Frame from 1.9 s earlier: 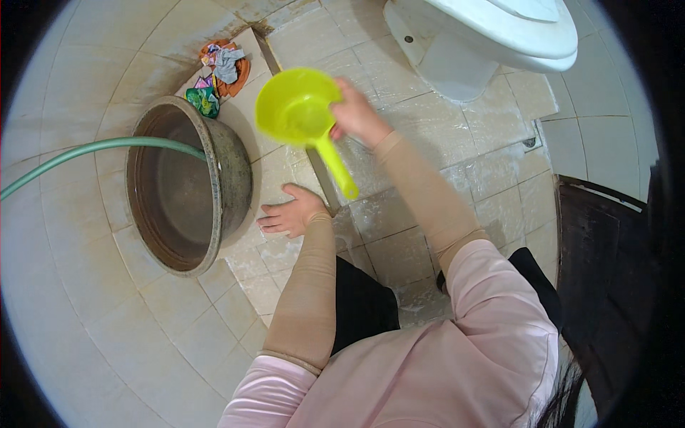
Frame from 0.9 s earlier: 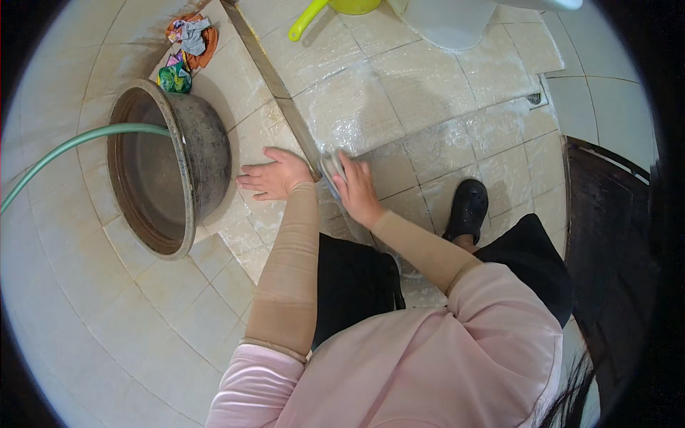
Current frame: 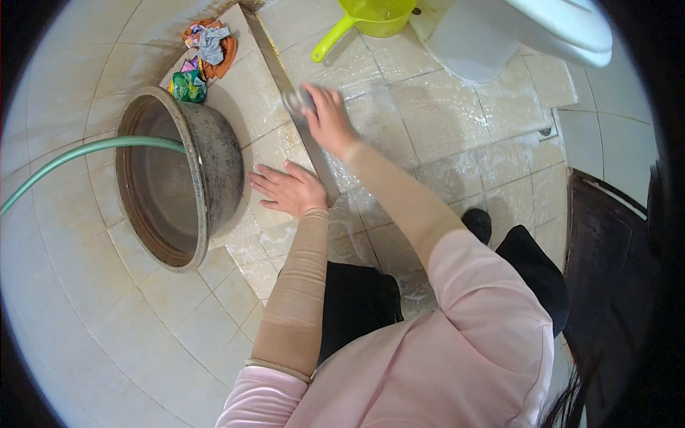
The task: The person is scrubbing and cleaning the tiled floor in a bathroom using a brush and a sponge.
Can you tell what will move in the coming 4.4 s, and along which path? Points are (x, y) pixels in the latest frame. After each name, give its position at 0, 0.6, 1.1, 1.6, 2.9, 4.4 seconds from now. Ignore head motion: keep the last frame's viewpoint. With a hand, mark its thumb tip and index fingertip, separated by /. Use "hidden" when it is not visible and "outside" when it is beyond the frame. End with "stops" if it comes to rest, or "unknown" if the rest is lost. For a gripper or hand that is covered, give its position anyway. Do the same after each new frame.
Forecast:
white scrub brush: (301, 105) (283, 67) (266, 22) (272, 36) (496, 120) (363, 174)
left hand: (288, 163)/(258, 168) (290, 166)/(261, 170) (291, 165)/(261, 169) (290, 164)/(260, 168) (283, 153)/(255, 162) (286, 148)/(254, 161)
right hand: (309, 111)/(307, 87) (288, 73)/(290, 51) (266, 22)/(273, 14) (270, 28)/(279, 21) (492, 127)/(502, 110) (360, 185)/(356, 170)

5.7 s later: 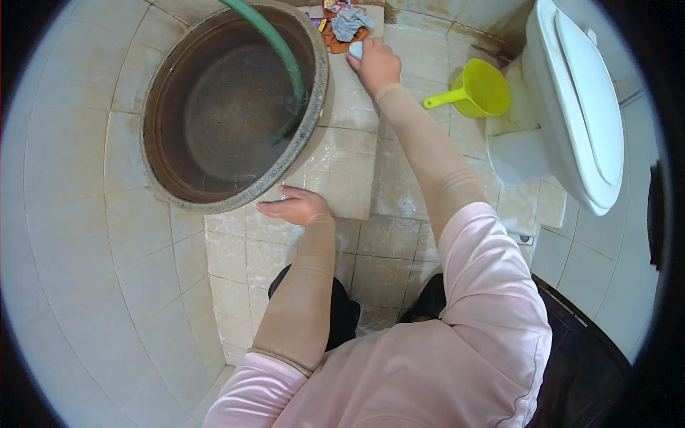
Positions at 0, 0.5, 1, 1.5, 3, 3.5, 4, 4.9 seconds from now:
white scrub brush: (358, 50) (352, 66) (328, 51) (325, 152) (393, 58) (394, 39) (413, 174) (413, 174)
right hand: (348, 56)/(364, 47) (348, 76)/(361, 63) (321, 65)/(334, 50) (326, 159)/(337, 140) (385, 52)/(396, 66) (393, 33)/(405, 43) (461, 122)/(450, 123) (377, 121)/(380, 117)

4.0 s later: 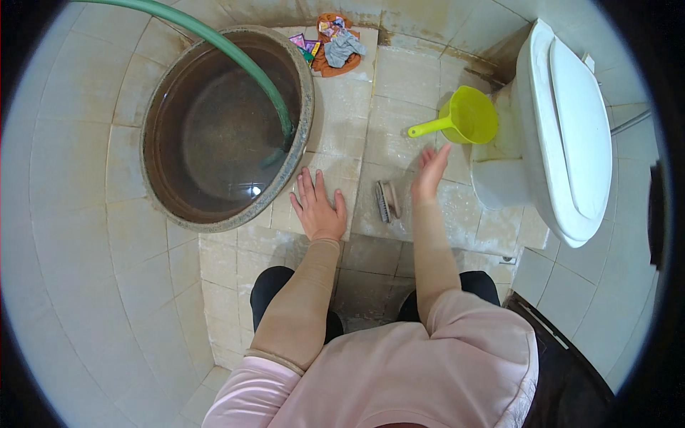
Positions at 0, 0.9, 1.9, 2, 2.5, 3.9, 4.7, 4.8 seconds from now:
white scrub brush: (387, 200) (387, 200) (405, 96) (405, 66) (471, 81) (453, 97) (383, 129) (405, 132)
right hand: (446, 148)/(436, 147) (361, 150)/(365, 145) (400, 108)/(404, 93) (394, 72)/(403, 59) (463, 83)/(477, 75) (441, 101)/(455, 95) (379, 144)/(389, 126) (397, 148)/(407, 130)

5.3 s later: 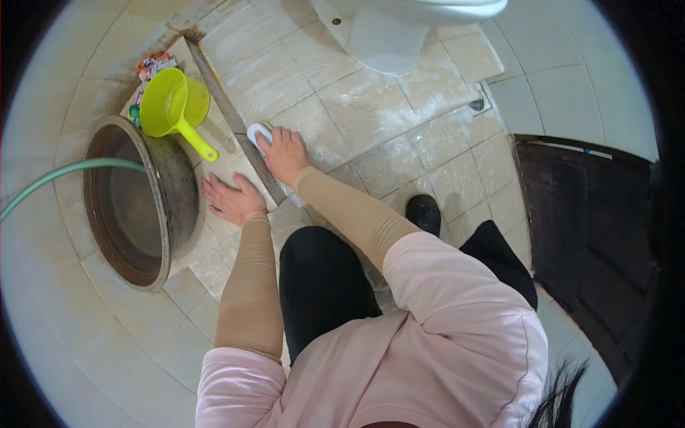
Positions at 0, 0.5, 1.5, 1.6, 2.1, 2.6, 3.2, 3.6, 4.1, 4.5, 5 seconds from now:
white scrub brush: (260, 136) (348, 96) (384, 122) (426, 95) (423, 77) (429, 60) (454, 22) (411, 2) (467, 26) (487, 79) (473, 84)
left hand: (235, 174)/(210, 175) (234, 173)/(209, 175) (227, 173)/(201, 175) (248, 167)/(216, 168) (398, 135)/(376, 85) (391, 143)/(377, 82) (393, 143)/(378, 84) (394, 143)/(379, 84) (392, 142)/(379, 82) (390, 140)/(377, 79) (387, 139)/(376, 77)
right hand: (272, 144)/(265, 127) (356, 107)/(357, 100) (386, 134)/(380, 120) (424, 103)/(422, 89) (422, 89)/(420, 72) (435, 71)/(432, 52) (450, 34)/(449, 18) (414, 13)/outside (461, 35)/(466, 21) (478, 86)/(493, 80) (473, 81)/(477, 94)

